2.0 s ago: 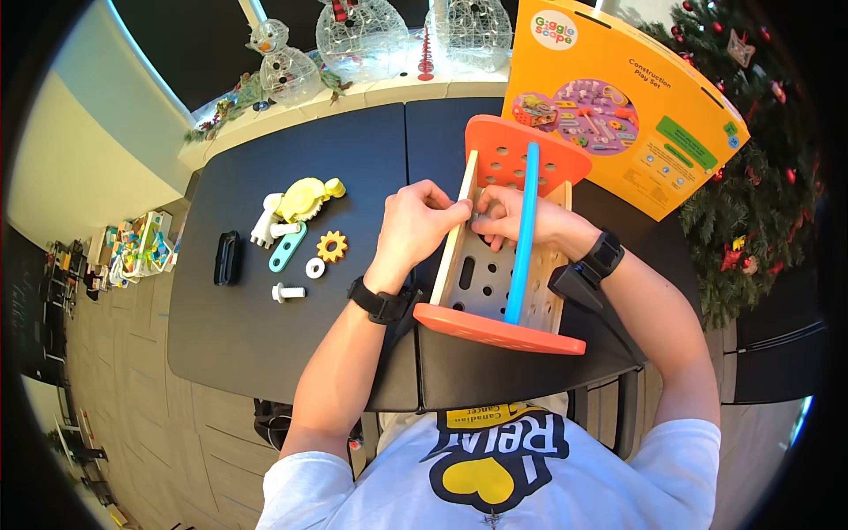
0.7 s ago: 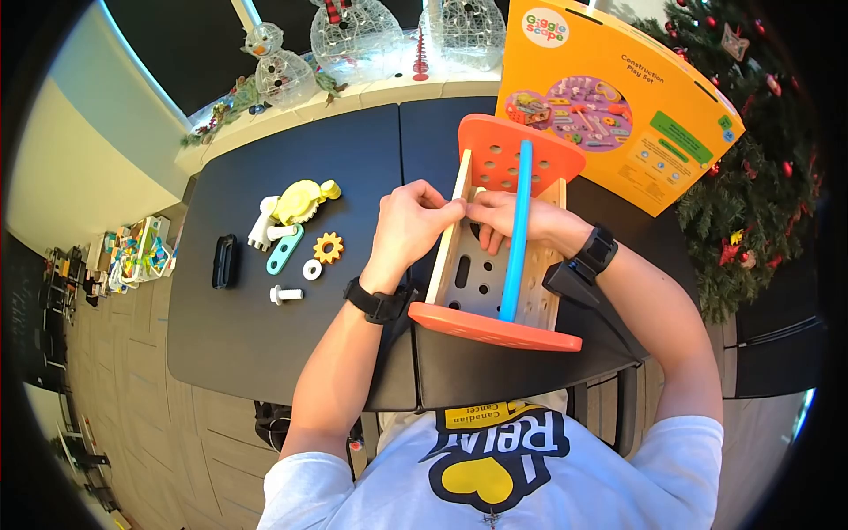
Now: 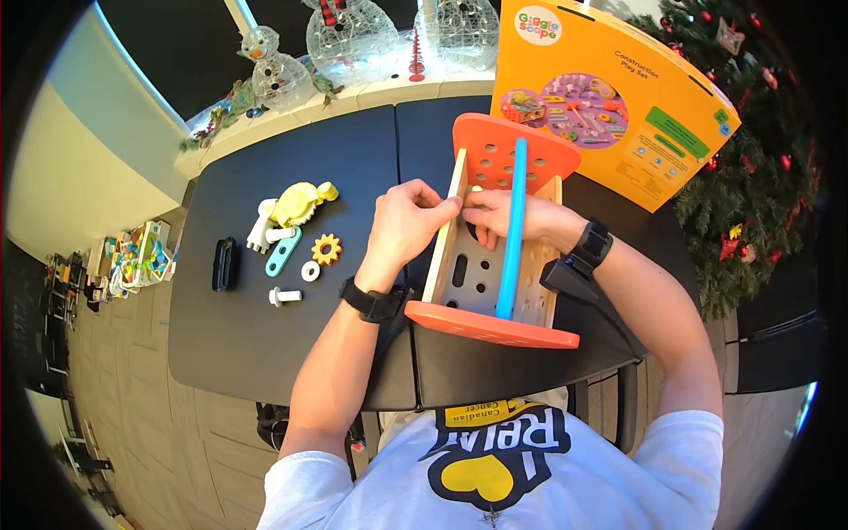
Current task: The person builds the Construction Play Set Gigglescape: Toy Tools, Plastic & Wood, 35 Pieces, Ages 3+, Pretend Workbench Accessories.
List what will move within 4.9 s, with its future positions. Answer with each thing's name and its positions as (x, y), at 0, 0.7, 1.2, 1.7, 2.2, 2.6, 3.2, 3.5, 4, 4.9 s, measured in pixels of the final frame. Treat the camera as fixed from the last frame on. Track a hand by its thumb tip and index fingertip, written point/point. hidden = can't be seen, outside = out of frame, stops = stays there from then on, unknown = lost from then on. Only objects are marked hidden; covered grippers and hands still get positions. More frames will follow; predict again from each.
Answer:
wooden toy toolbox workbench: (496, 241) (500, 239) (479, 244) (476, 216) (473, 188) (480, 195) (482, 203) (481, 202) (469, 200) (469, 200)
gray bolt: hidden (465, 212) (487, 202) (492, 140) (523, 168) (529, 218) (526, 246) (516, 250) (504, 252) (504, 252)
gray nut: hidden (463, 212) (482, 202) hidden hidden hidden hidden hidden hidden hidden
left hand: (457, 202)/(435, 211) (442, 347)/(445, 309) (357, 222)/(369, 241) (352, 206)/(373, 202) (372, 225)/(354, 162) (379, 255)/(365, 198) (374, 267)/(372, 225) (375, 267)/(376, 226) (374, 276)/(376, 237) (270, 238)/(271, 234)
right hand: (464, 210)/(470, 222) (567, 134)/(561, 122) (581, 159)/(565, 182) (587, 167)/(552, 170) (576, 207)/(565, 163) (569, 244)/(579, 168) (581, 245)/(583, 172) (582, 245)/(582, 172) (595, 238)/(580, 166) (587, 243)/(572, 167)

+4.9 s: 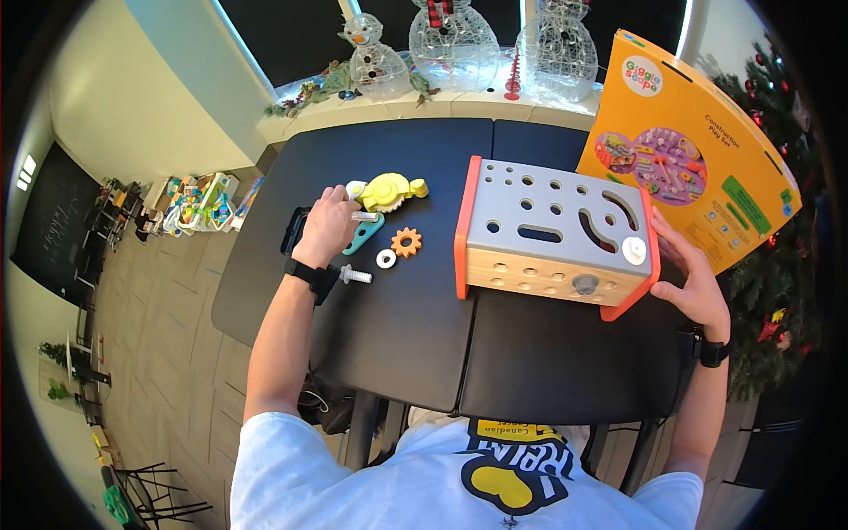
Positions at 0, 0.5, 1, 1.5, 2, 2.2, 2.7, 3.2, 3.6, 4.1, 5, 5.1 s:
orange gear: (407, 242) (407, 242) (407, 242) (408, 228) (408, 210) (433, 204) (551, 274) (573, 290) (557, 296) (547, 352) (535, 303) (532, 297)
smooth white peg: (366, 216) (365, 220) (395, 225) (411, 241) (406, 226) (424, 233) (549, 308) (552, 285) (571, 305) (569, 341) (540, 285) (537, 281)
left hand: (352, 218)/(353, 215) (352, 224)/(351, 219) (385, 236)/(379, 223) (412, 252)/(410, 237) (409, 243)/(409, 220) (430, 248)/(427, 212) (524, 312)/(548, 278) (521, 299)/(540, 261) (529, 325)/(542, 280) (533, 367)/(562, 331) (518, 313)/(520, 290) (516, 307)/(518, 284)
right hand: (652, 294)/(651, 219) (650, 291)/(651, 218) (645, 273)/(653, 224) (597, 295)/(594, 264) (567, 319)/(557, 296) (541, 308)/(530, 245) (559, 292)/(533, 233) (563, 325)/(551, 243) (540, 332)/(541, 261) (541, 376)/(530, 305) (535, 315)/(545, 242) (532, 307)/(539, 237)

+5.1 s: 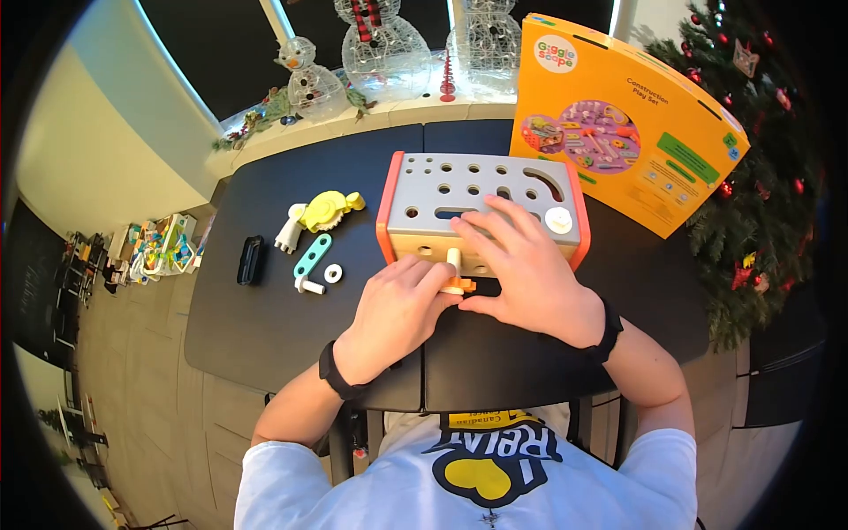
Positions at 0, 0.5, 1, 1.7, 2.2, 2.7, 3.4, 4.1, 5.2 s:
orange gear: (460, 284) (452, 255) (450, 251) (458, 279) stops
smooth white peg: (453, 266) (449, 268) (444, 264) (443, 285) stops
yellow toy circular saw: (322, 212) (322, 212) (322, 212) (322, 212) (322, 212) (323, 212) (298, 161) (393, 171) (459, 172)
left hand: (453, 297)/(449, 274) (454, 281)/(386, 190) (456, 273)/(395, 202) (448, 278)/(396, 203) (303, 260)/(291, 257) (300, 233)/(284, 220) (354, 158)/(327, 117) (399, 184)/(395, 131) (306, 300)/(308, 287)
right hand: (469, 295)/(460, 226) (464, 275)/(456, 217) (468, 268)/(455, 218) (475, 263)/(446, 239) (490, 258)/(471, 214) (498, 267)/(472, 233) (497, 271)/(472, 235) (500, 272)/(474, 234) (525, 268)/(506, 239)

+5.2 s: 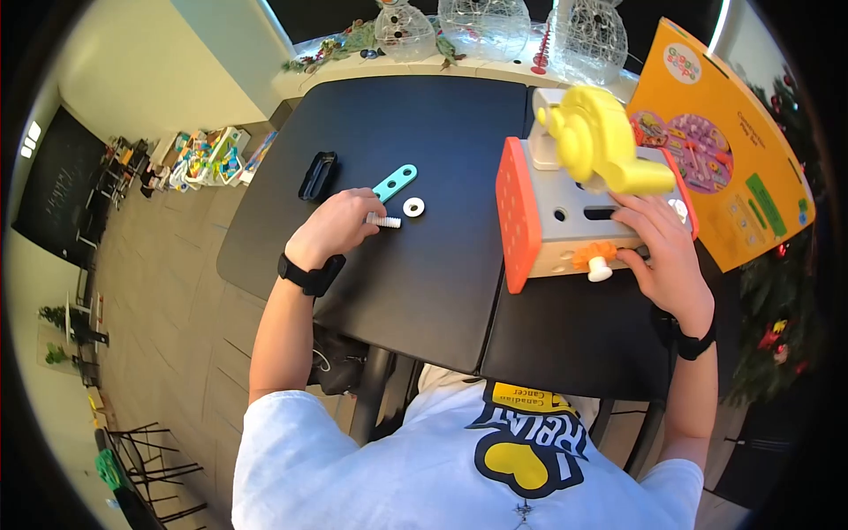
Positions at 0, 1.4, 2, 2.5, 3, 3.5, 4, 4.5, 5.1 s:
orange gear: (596, 256) (606, 256) (609, 232) (576, 151) (570, 159) stops
smooth white peg: (599, 269) (610, 270) (619, 239) (582, 137) (573, 147) stops
yellow toy circular saw: (590, 139) (604, 145) (551, 83) (527, 95) (522, 111) stops
white threaded bolt: (383, 221) (512, 179) (505, 174) (509, 191) (508, 205) (508, 205) hidden hidden (509, 206)
white round nut: (413, 207) (413, 207) (413, 207) (413, 207) (413, 207) (433, 197) (561, 252) (561, 249) (536, 216)
gray bolt: hidden (648, 253) (657, 227) (625, 165) stops
left hand: (378, 229)/(384, 215) (489, 221)/(523, 179) (517, 213)/(532, 150) (507, 186)/(509, 148) (452, 195)/(447, 169) (437, 196)/(435, 190) (541, 251)/(560, 239) (550, 244)/(560, 226) (480, 183)/(478, 195)
right hand: (626, 254)/(621, 219) (701, 233)/(713, 203) (713, 241)/(686, 212) (688, 246)/(674, 207) (688, 236)/(689, 208) (614, 262)/(612, 236) (568, 264)/(555, 222) (563, 254)/(549, 226) (542, 221)/(540, 209)

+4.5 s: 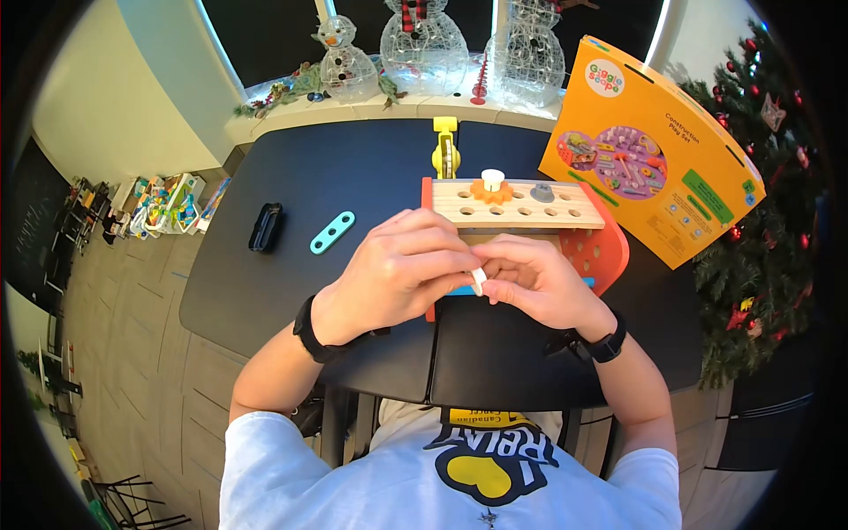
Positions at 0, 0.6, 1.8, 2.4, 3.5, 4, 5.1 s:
white round nut: (478, 280) (465, 249) (454, 243) stops
left hand: (465, 277)/(471, 260) (407, 225)/(410, 235) (418, 226)/(423, 238) (420, 227)/(425, 239) (423, 228)/(428, 240) stops
right hand: (482, 284)/(467, 260) (470, 253)/(468, 242) (459, 248)/(450, 231) (456, 248)/(449, 233) (466, 249)/(452, 230) (466, 248)/(455, 230) (460, 251)/(453, 231)

